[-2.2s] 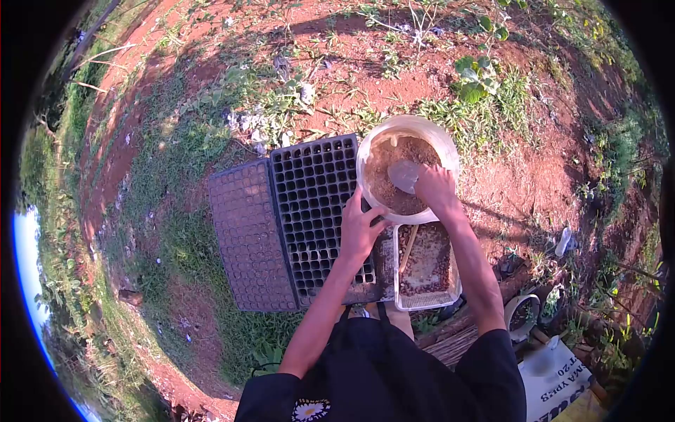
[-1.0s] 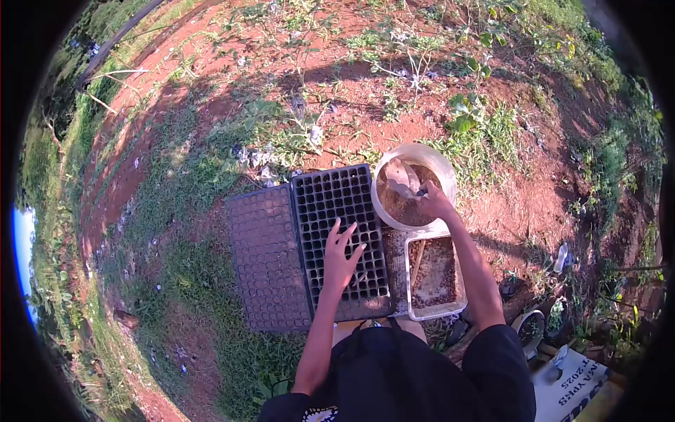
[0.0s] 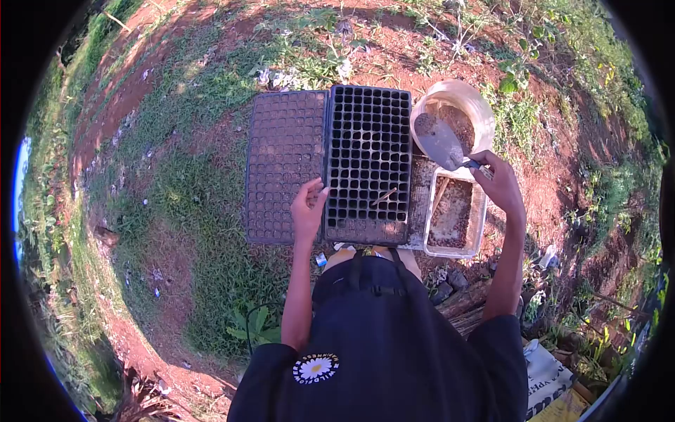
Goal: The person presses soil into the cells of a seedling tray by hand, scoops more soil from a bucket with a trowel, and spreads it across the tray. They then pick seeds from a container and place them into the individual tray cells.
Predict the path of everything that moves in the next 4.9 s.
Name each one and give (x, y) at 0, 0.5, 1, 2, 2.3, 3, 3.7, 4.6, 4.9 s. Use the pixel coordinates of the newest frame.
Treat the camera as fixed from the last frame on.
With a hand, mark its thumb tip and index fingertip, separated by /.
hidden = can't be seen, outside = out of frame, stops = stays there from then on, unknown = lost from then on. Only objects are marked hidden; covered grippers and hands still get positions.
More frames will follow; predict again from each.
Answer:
metal garden trowel: (449, 151) (374, 225) (362, 243) (362, 246) (361, 245) (426, 200) (462, 142) (369, 239) (363, 233)
left hand: (324, 192)/(317, 180) (323, 217)/(325, 208) (336, 233)/(332, 226) (336, 236)/(333, 229) (334, 236)/(332, 229) (341, 227)/(340, 222) (330, 231)/(325, 230) (334, 247)/(332, 233) (333, 249)/(333, 235)
right hand: (474, 172)/(473, 158) (397, 241)/(397, 229) (379, 256)/(381, 246) (376, 255)/(377, 245) (376, 256)/(376, 246) (452, 222)/(448, 207) (474, 156)/(471, 160) (369, 260)/(381, 248) (364, 257)/(375, 245)

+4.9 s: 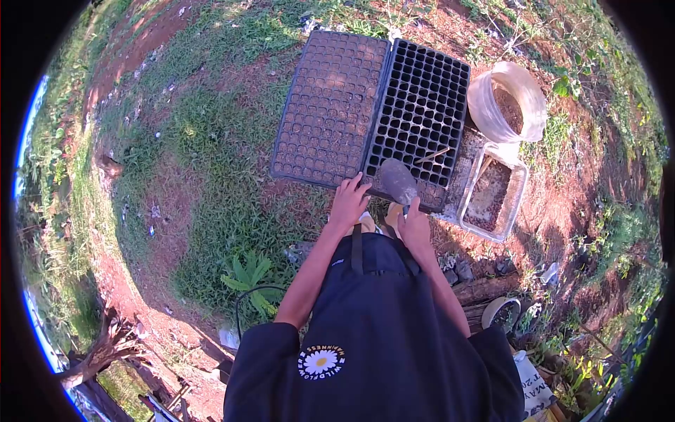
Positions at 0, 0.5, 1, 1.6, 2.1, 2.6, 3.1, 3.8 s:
metal garden trowel: (402, 189) (408, 184) (394, 204) (394, 194) (396, 190) (439, 146) (513, 114) (505, 120)
left hand: (366, 200)/(369, 185) (366, 197)/(370, 172) (356, 192)/(363, 175) (352, 193)/(363, 175) (351, 193)/(362, 176) (360, 188)/(366, 171) (384, 192)/(389, 169) unknown
right hand: (399, 214)/(413, 205) (410, 208)/(421, 199) (407, 215)/(414, 208) (410, 202)/(416, 193) (409, 199)/(416, 191) (447, 173)/(451, 169) (513, 130)/(518, 121) (484, 139)/(510, 130)

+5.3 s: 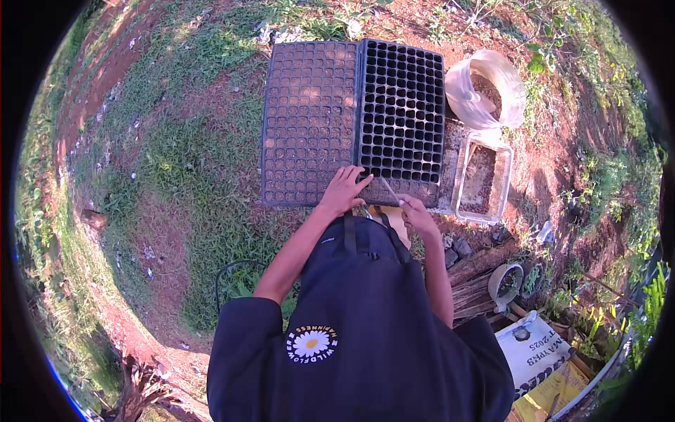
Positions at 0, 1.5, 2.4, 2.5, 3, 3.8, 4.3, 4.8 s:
thin wooden stick: (391, 191) (381, 188) stops
right hand: (399, 200)/(393, 195) (384, 192)/(383, 189) (387, 197)/(383, 190) (386, 196)/(382, 189) (385, 197)/(383, 188) (384, 193)/(381, 185) (387, 192)/(386, 184) (383, 191)/(381, 188)

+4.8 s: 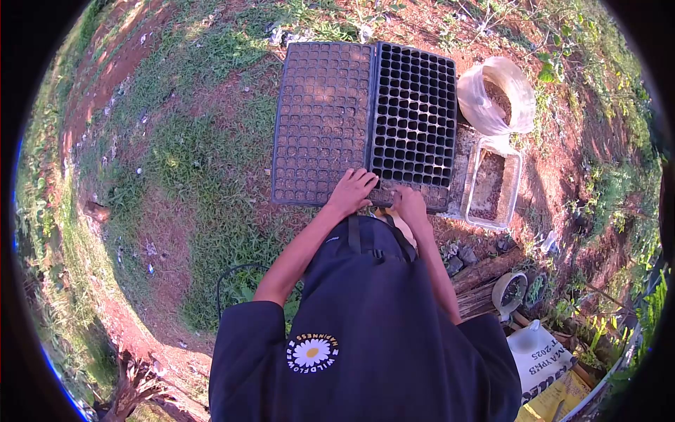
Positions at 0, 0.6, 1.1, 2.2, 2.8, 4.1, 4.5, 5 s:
thin wooden stick: (389, 189) (389, 189) (388, 190) (411, 185) (415, 180) stops
left hand: (369, 204)/(376, 178) (368, 205)/(376, 179) (368, 205)/(377, 179) (368, 205)/(377, 179) (369, 205)/(377, 179) (385, 184)/(386, 166) stops
right hand: (394, 194)/(392, 190) (395, 193)/(394, 192) (394, 193)/(394, 193) (417, 190)/(412, 187) (431, 175)/(436, 170) (477, 173)/(479, 171) (481, 160)/(484, 156) (479, 160)/(483, 158)

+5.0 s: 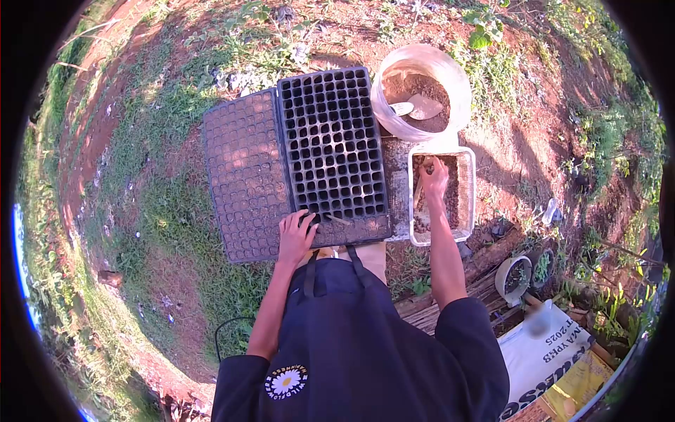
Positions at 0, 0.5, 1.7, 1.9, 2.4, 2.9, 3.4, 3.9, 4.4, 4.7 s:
left hand: (315, 228)/(312, 215) (305, 228)/(302, 216) (291, 242)/(290, 230) (289, 242)/(288, 231) (289, 242)/(289, 230) (290, 241)/(290, 230) (291, 241)/(291, 230) (302, 246)/(303, 235) (311, 248)/(311, 226) (311, 250)/(312, 231)
right hand: (423, 168)/(427, 165) (394, 204)/(396, 202) (320, 234)/(319, 230) (320, 233)/(320, 229) (318, 237)/(319, 232) (317, 234)/(317, 231) (317, 237)/(316, 232) (325, 241)/(319, 228) stops

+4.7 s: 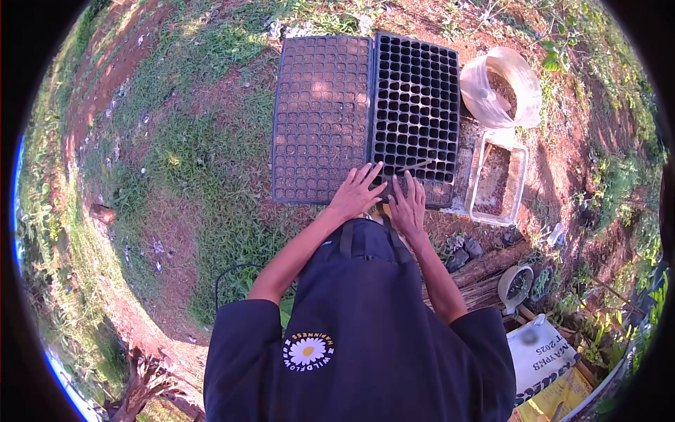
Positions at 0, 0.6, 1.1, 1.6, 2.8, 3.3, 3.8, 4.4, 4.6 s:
right hand: (392, 198)/(396, 177) (390, 197)/(392, 176) (391, 198)/(390, 178) (390, 200)/(390, 180) (391, 198)/(391, 179) (390, 200)/(389, 182) (392, 199)/(392, 181) (398, 199)/(401, 180) (408, 201)/(411, 183)

